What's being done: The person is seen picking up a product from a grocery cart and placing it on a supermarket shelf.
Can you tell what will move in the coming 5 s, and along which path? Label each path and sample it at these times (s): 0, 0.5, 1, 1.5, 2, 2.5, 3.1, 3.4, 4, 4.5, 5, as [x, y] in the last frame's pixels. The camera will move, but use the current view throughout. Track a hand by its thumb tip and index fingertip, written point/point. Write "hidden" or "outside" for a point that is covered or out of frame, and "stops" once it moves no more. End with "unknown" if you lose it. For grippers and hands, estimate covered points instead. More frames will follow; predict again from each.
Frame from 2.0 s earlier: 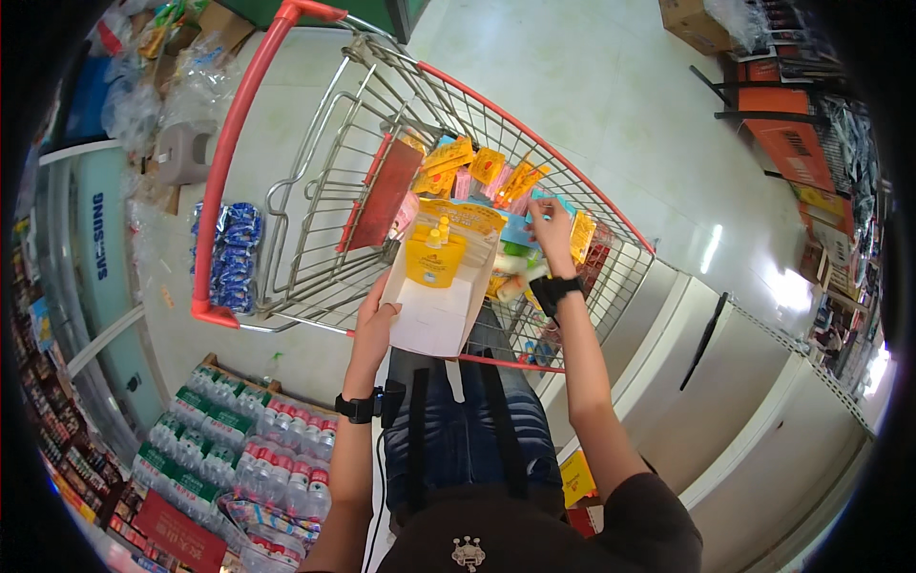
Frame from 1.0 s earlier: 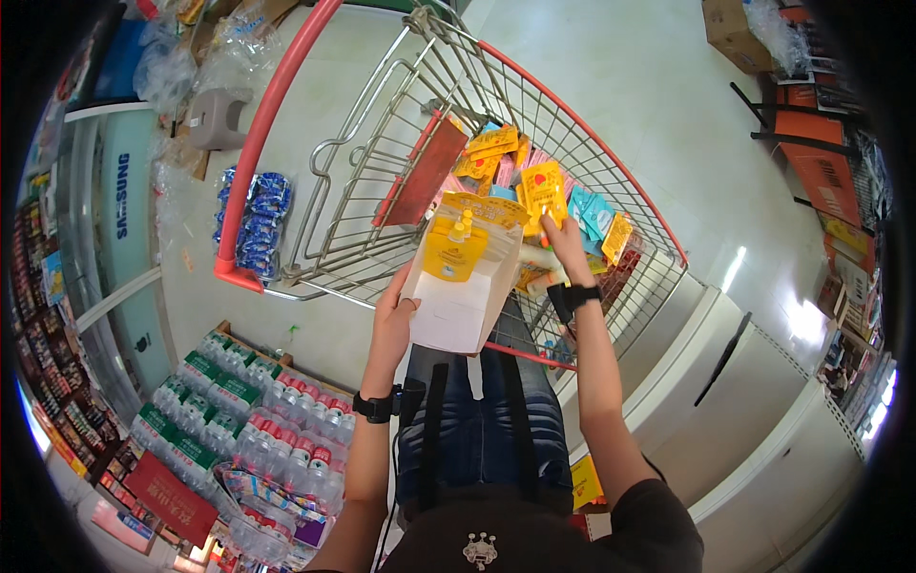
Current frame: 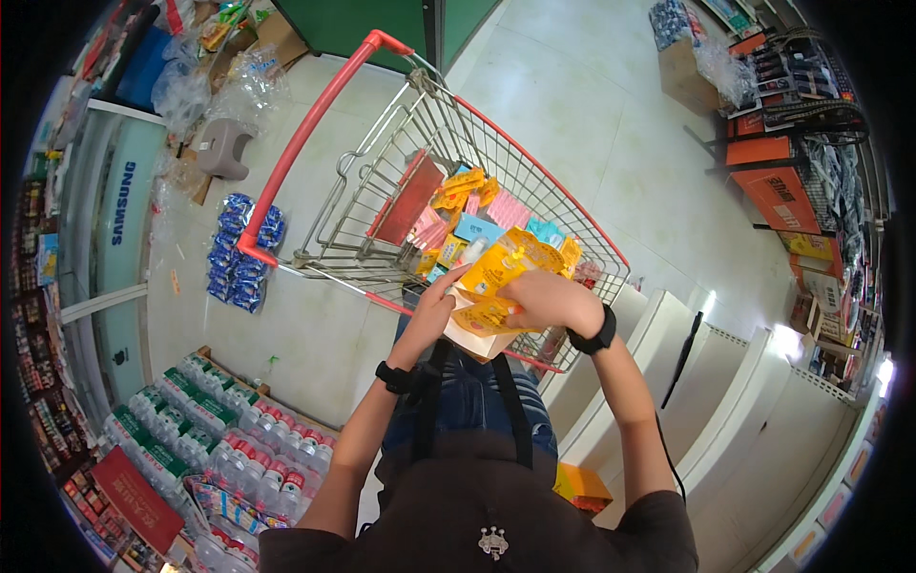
yellow cardboard display box: [494, 297] [499, 286] [503, 290] [501, 287] [496, 288] [441, 295] [469, 301] [474, 296] [478, 283] [489, 288] [488, 286]
bunch of yellow spout pouches: [490, 304] [489, 279] [497, 287] [491, 286] [492, 287] [445, 278] [478, 280] [482, 276] [486, 267] [492, 262] [483, 258]
bunch of yellow spout pouches: [570, 254] [570, 254] [570, 254] [570, 254] [570, 254] [561, 254] [565, 274] [563, 275] [593, 293] [504, 291] [534, 287]
left hand: [450, 300]/[468, 271] [451, 302]/[462, 265] [452, 305]/[465, 268] [450, 306]/[463, 267] [449, 308]/[455, 270] [408, 320]/[404, 288] [438, 321]/[432, 293] [441, 313]/[437, 287] [443, 303]/[441, 276] [447, 311]/[451, 276] [446, 313]/[451, 280]
right hand: [513, 316]/[510, 303] [513, 285]/[516, 258] [528, 286]/[531, 278] [517, 286]/[516, 278] [514, 286]/[514, 280] [547, 255]/[568, 256] [564, 278]/[572, 278] [552, 282]/[568, 278] [594, 302]/[595, 298] [516, 298]/[519, 294] [540, 282]/[545, 275]

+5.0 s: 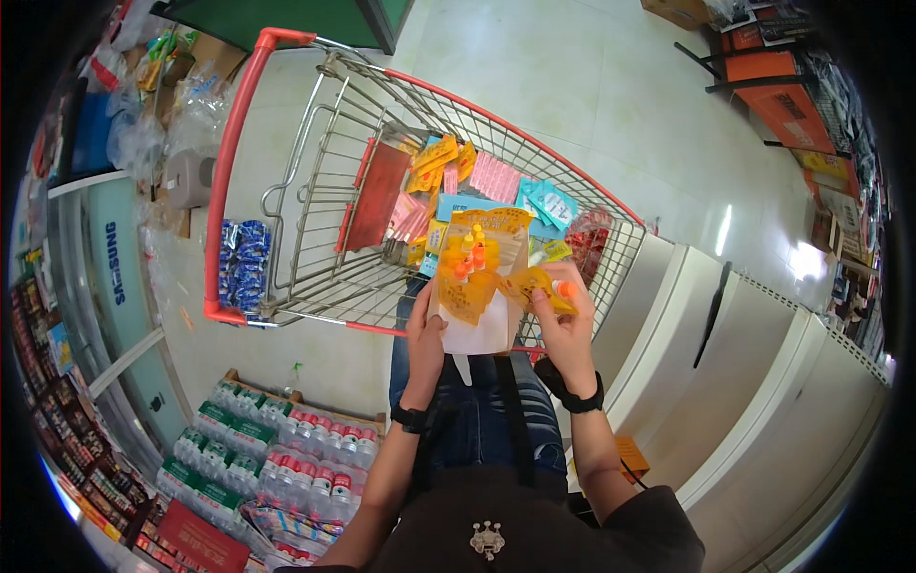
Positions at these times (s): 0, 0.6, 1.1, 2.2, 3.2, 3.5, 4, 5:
yellow cardboard display box: [481, 282] [463, 280] [427, 314] [423, 310] [489, 230] [498, 237] [482, 236] [516, 235]
bunch of yellow spout pouches: [530, 291] [451, 287] [411, 325] [407, 319] hidden hidden hidden hidden
bunch of yellow spout pouches: [435, 155] [435, 155] [435, 155] [503, 194] [474, 267] [473, 275] [457, 274] [504, 265]
left hand: [439, 323]/[438, 283] [431, 324]/[424, 285] [401, 359]/[388, 329] [399, 357]/[385, 326] [452, 265]/[451, 248] [451, 272]/[454, 257] [432, 272]/[436, 257] [468, 267]/[461, 241]
right hand: [535, 288]/[541, 277] [490, 292]/[490, 282] [460, 163]/[481, 150] [515, 205]/[513, 206] [475, 307]/[473, 294] [495, 310]/[480, 309] [537, 258]/[550, 242] [497, 283]/[531, 269]

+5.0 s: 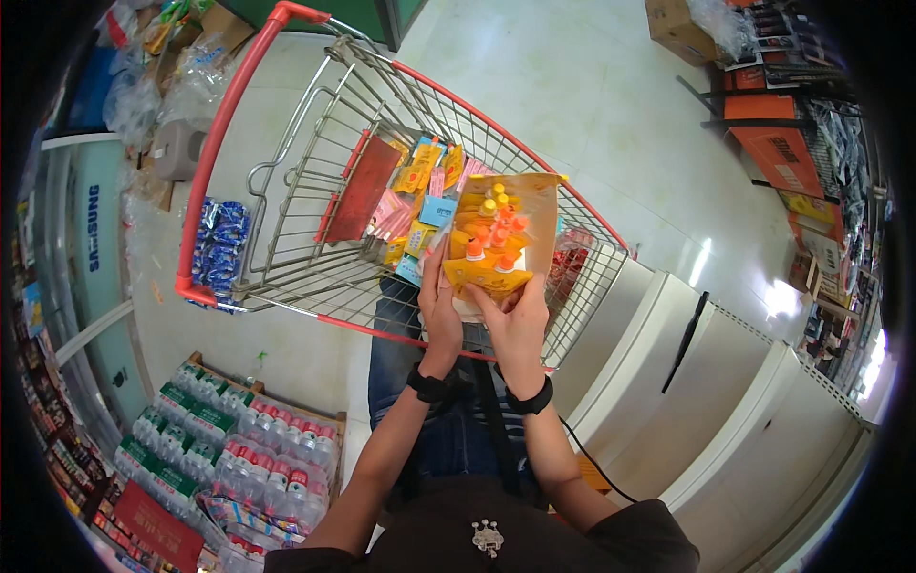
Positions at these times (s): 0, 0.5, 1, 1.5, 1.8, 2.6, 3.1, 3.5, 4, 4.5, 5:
yellow cardboard display box: [501, 244] [504, 240] [488, 254] [471, 233] [497, 244] [425, 275] [431, 278] [441, 271] stops
bunch of yellow spout pouches: [487, 272] [488, 270] [474, 285] [462, 275] [490, 279] [440, 310] [442, 306] [427, 299] [437, 299] [437, 300] [448, 303]
left hand: [449, 271]/[445, 244] [445, 268]/[437, 242] [432, 283]/[421, 253] [399, 274]/[413, 232] [367, 254]/[398, 217] [397, 270]/[419, 253] [384, 265]/[412, 247] [379, 253]/[414, 239] [382, 251]/[420, 238] stops
right hand: [477, 290]/[513, 280] [485, 299]/[507, 278] [535, 276]/[543, 220] [515, 255]/[520, 207] [544, 260]/[523, 232] [471, 275]/[468, 222] [437, 319]/[439, 236] [432, 319]/[446, 266] [447, 318]/[445, 285] [435, 306]/[452, 279] [452, 313]/[449, 298]

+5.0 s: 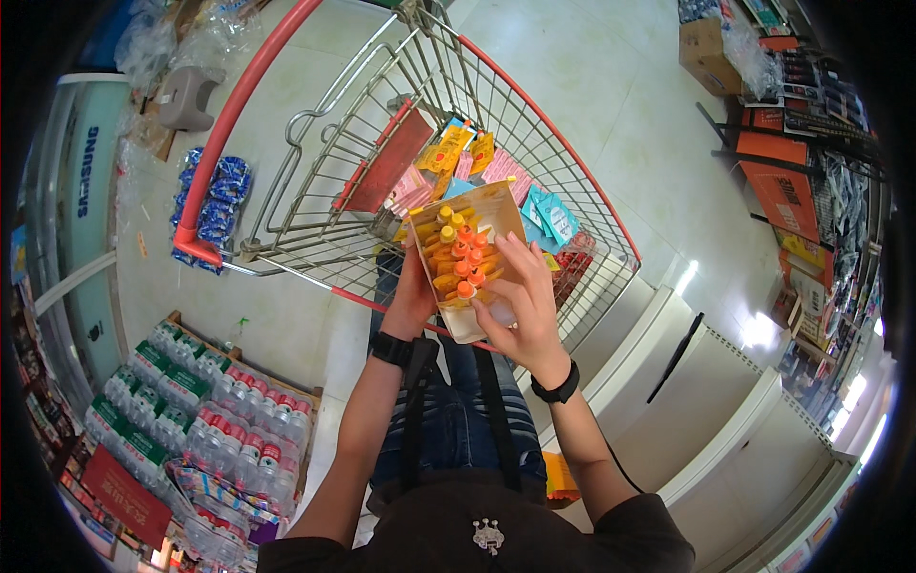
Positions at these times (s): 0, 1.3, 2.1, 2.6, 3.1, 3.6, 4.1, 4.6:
yellow cardboard display box: [469, 261] [401, 346] [394, 337] [406, 347] [418, 361] [411, 348] [419, 316] [423, 315]
bunch of yellow spout pouches: [445, 150] [445, 150] [442, 159] [488, 208] [490, 212] [559, 287] [479, 420] [443, 383]
left hand: [411, 232]/[448, 226] [340, 311]/[387, 311] [326, 304]/[381, 291] [337, 307]/[392, 297] [346, 321]/[401, 312] [355, 333]/[393, 327] [377, 306]/[406, 292] [380, 306]/[407, 293]
right hand: [483, 302]/[487, 286] [474, 144]/[489, 144] [451, 155]/[462, 156] [502, 228]/[511, 227] [476, 220]/[490, 211] [562, 281]/[559, 246] [481, 415]/[463, 396] [462, 385]/[466, 340]

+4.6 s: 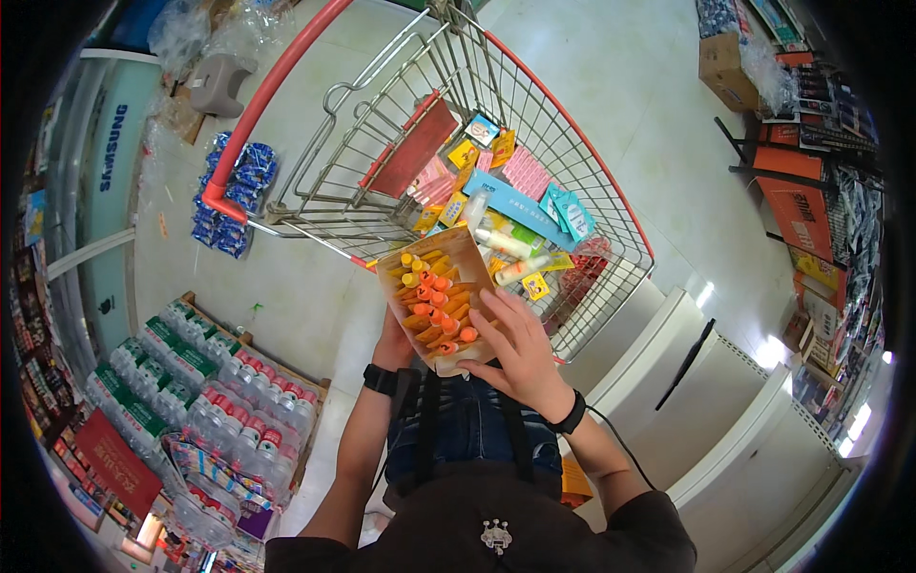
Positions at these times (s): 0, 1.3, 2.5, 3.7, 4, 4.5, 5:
yellow cardboard display box: [439, 298] [408, 314] [411, 256] [381, 272] [411, 240] [422, 244] [465, 249]
bunch of yellow spout pouches: [455, 340] [432, 359] hidden hidden hidden hidden hidden
yellow spout pouches: [504, 148] [504, 148] [425, 298] [410, 326] [446, 289] hidden hidden
yellow pouch with orange cap: [464, 155] [464, 155] [464, 155] [477, 173] [538, 254] [464, 287] [481, 313]
left hand: [397, 285]/[425, 275] [384, 324]/[390, 305] [358, 268]/[393, 247] [329, 289]/[362, 262] [355, 242]/[389, 220] [370, 252]/[399, 228] [403, 240]/[441, 215]
right hand: [473, 360]/[480, 308] [503, 160]/[522, 162] [455, 319]/[462, 307] [506, 186]/[505, 196] [581, 299]/[575, 294] [498, 310]/[511, 296] [543, 328]/[571, 293]

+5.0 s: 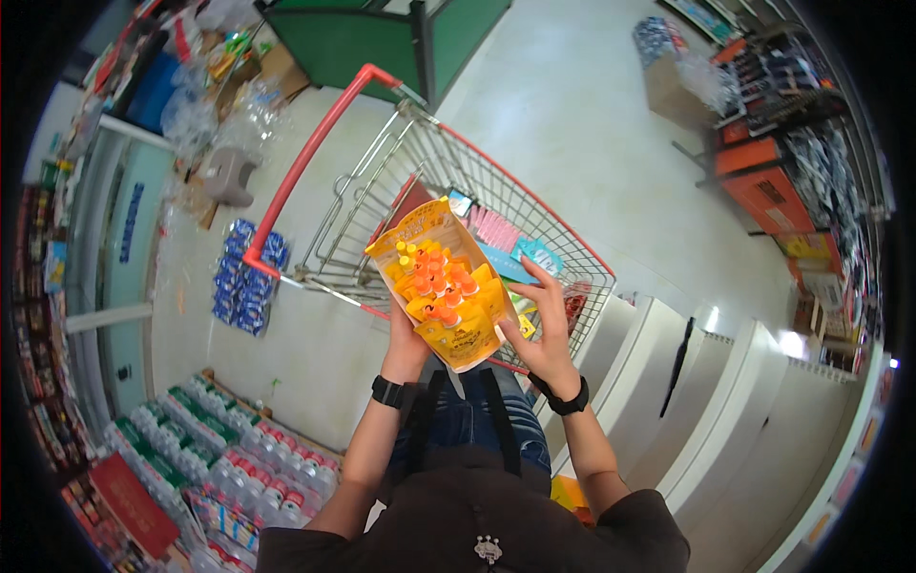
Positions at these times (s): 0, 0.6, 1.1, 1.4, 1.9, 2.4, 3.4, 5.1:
yellow cardboard display box: [444, 284] [515, 324] outside outside hidden hidden outside hidden
yellow pouch with orange cap: [462, 329] [491, 373] outside hidden hidden hidden hidden hidden
left hand: [397, 281]/[423, 262] [482, 293]/[515, 308] [636, 548]/outside outside unknown
right hand: [502, 320]/[516, 289] [557, 432]/[576, 418] outside unknown

